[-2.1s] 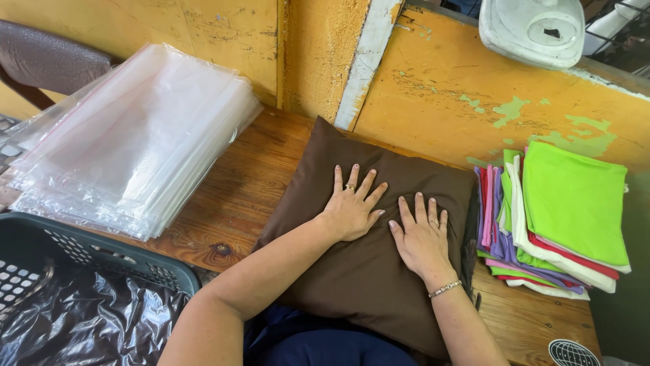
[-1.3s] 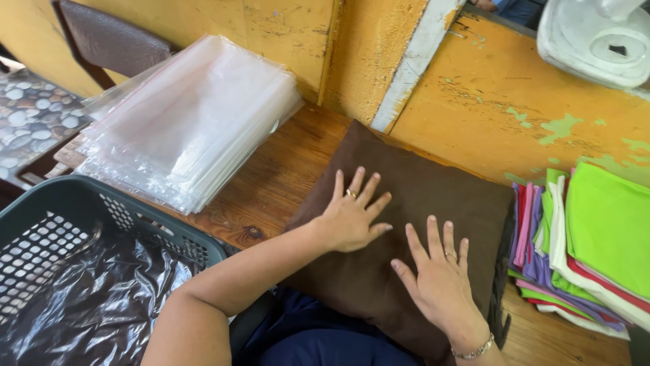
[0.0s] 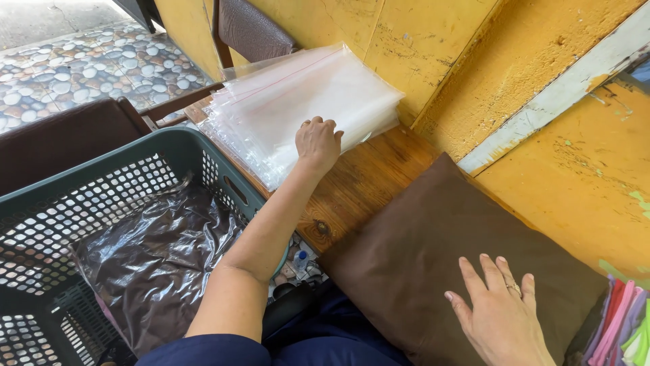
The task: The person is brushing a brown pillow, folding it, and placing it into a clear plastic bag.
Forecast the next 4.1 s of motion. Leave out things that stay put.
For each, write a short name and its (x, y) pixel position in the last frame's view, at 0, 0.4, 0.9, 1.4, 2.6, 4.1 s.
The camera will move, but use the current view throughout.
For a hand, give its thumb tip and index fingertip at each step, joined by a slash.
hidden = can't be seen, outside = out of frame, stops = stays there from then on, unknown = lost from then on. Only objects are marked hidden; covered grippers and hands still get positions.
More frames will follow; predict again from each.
clear plastic bag: (330, 117) (365, 145) (443, 234) (448, 274) (464, 287) (436, 173)
left hand: (340, 133)/(332, 138) (376, 178)/(382, 175) (481, 311)/(468, 303) (438, 225)/(428, 209) (452, 221)/(450, 222) (421, 172)/(419, 149)
right hand: (450, 296)/(464, 262) (454, 278)/(465, 250) (486, 267)/(501, 247) (491, 282)/(497, 260) (526, 288)/(523, 280) (508, 253)/(500, 259)

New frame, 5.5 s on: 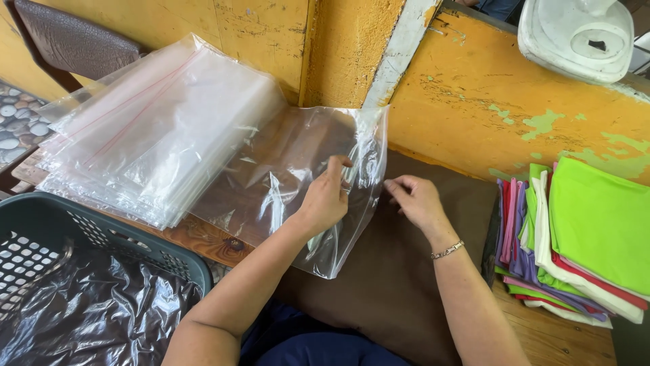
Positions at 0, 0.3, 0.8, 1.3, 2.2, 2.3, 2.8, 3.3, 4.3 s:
brown pillow: (384, 254) (385, 251) (383, 255) (391, 246) (401, 253) (401, 255) (412, 257) (417, 230) (422, 220)
clear plastic bag: (295, 183) (289, 193) (276, 177) (279, 177) (284, 184) (286, 180) (300, 166) (330, 157) (330, 166)
left hand: (339, 193)/(349, 172) (357, 219)/(343, 203) (350, 219)/(331, 193) (308, 182)/(313, 165) (342, 173)/(348, 165) (347, 171)/(352, 158) (373, 212)/(386, 190) (360, 236)/(364, 220) (365, 230)/(370, 214)
right hand: (388, 181)/(391, 185) (392, 186)/(413, 161) (382, 230)/(396, 219) (396, 260)/(407, 215) (424, 240)/(400, 208) (417, 241)/(393, 212) (414, 226)/(399, 203) (428, 218)/(423, 188) (410, 237)/(429, 192)

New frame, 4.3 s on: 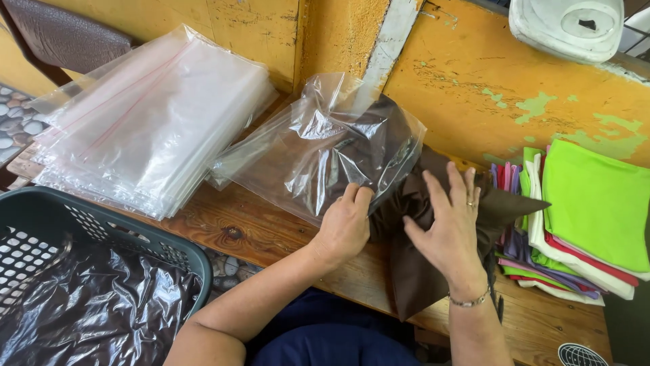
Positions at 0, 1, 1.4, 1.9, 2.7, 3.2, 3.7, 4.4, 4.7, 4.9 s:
brown pillow: (416, 198) (415, 204) (411, 207) (397, 210) (382, 221) (378, 222) (377, 214) (364, 215) stops
clear plastic bag: (325, 153) (318, 168) (314, 161) (300, 164) (295, 177) (297, 177) (289, 177) (299, 168) (305, 179) (305, 176)
left hand: (361, 215)/(366, 199) (406, 236)/(399, 209) (398, 203)/(379, 166) (381, 212)/(376, 195) (404, 170)/(386, 145) (405, 180)/(393, 152) (390, 171)/(375, 149) (430, 197)/(424, 171) (424, 186)/(411, 162) (426, 182)/(413, 157)
right hand: (406, 220)/(424, 175) (414, 206)/(408, 201) (420, 204)/(434, 181) (421, 192)/(430, 179) (400, 202)/(396, 198) (393, 203)/(395, 196) (397, 210)/(430, 176) (394, 205)/(399, 203) (397, 213)/(408, 192) (396, 210)/(397, 197)

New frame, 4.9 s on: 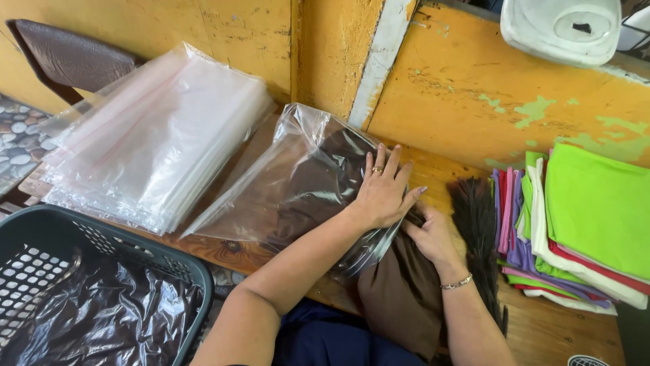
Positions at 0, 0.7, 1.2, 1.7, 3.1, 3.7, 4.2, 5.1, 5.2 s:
brown pillow: (366, 229) (391, 234) (371, 231) (382, 224) (373, 220) (365, 214) (361, 213) (382, 216) (380, 214)
clear plastic bag: (305, 191) (310, 189) (306, 179) (334, 152) (330, 146) (323, 140) (330, 143) (358, 141) (358, 141)
left hand: (424, 195)/(411, 170) (419, 198)/(405, 161) (410, 190)/(412, 181) (453, 237)/(454, 198) (401, 229)/(416, 186) (407, 199)/(414, 180) (417, 221)/(424, 211) (404, 238)/(404, 188) (397, 230)/(399, 185)
right hand: (396, 224)/(398, 209) (444, 199)/(451, 192) (395, 226)/(392, 203) (418, 210)/(421, 190) (416, 203)/(422, 200) (397, 228)/(409, 202) (394, 230)/(389, 210) (422, 217)/(441, 189) (416, 222)/(430, 200)

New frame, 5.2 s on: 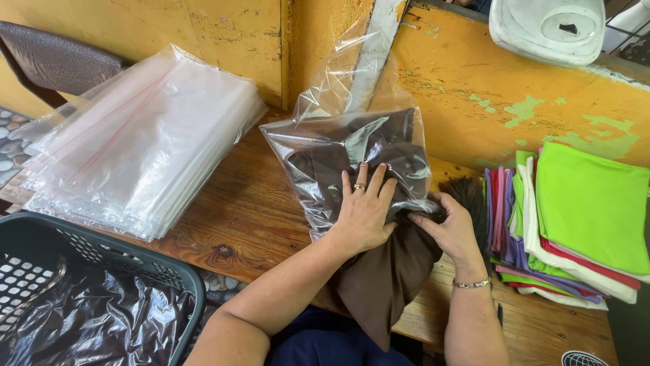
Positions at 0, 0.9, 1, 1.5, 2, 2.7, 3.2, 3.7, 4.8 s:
brown pillow: (374, 211) (393, 190) (391, 194) (386, 185) (388, 167) (397, 162) (357, 183) (353, 184) (340, 191)
clear plastic bag: (350, 137) (373, 139) (372, 141) (369, 134) (372, 136) (387, 141) (347, 173) (343, 169) (335, 176)
left hand: (390, 227)/(392, 182) (384, 208)/(365, 183) (379, 206)/(360, 190) (380, 204)/(369, 202) (383, 220)/(377, 210) (459, 269)/(455, 263) (446, 259)/(436, 246) (414, 202)/(402, 173) (432, 226)/(402, 185)
right hand: (409, 219)/(423, 196) (450, 206)/(462, 191) (451, 210)/(471, 191) (375, 265)/(387, 214) (411, 210)/(421, 209) (414, 211)/(421, 199) (395, 220)/(400, 203) (380, 237)/(382, 212) (412, 226)/(413, 214)

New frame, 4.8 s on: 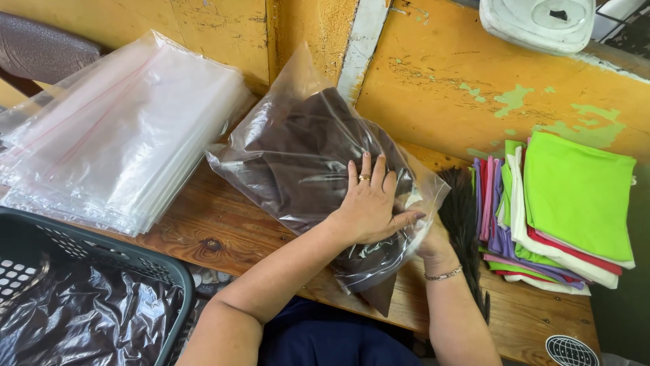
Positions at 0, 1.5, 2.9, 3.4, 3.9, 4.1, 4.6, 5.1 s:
brown pillow: (330, 183) (343, 205) (323, 203) (338, 174) (324, 161) (321, 159) (325, 169) (333, 170)
clear plastic bag: (325, 168) (338, 205) (323, 203) (343, 177) (333, 168) (332, 167) (335, 171) (341, 172)
left hand: (422, 217)/(392, 177) (394, 178)/(370, 156) (368, 203)/(352, 166) (379, 185)/(364, 150) (382, 188)/(365, 151) (387, 194)/(374, 153) (379, 196)/(363, 162) (374, 181)/(359, 161)
right hand: (403, 218)/(404, 205) (416, 212)/(416, 192) (415, 194)/(419, 171) (420, 208)/(429, 196) (369, 220)/(369, 200) (366, 220)/(364, 201) (452, 191)/(426, 186) (443, 213)/(429, 218)

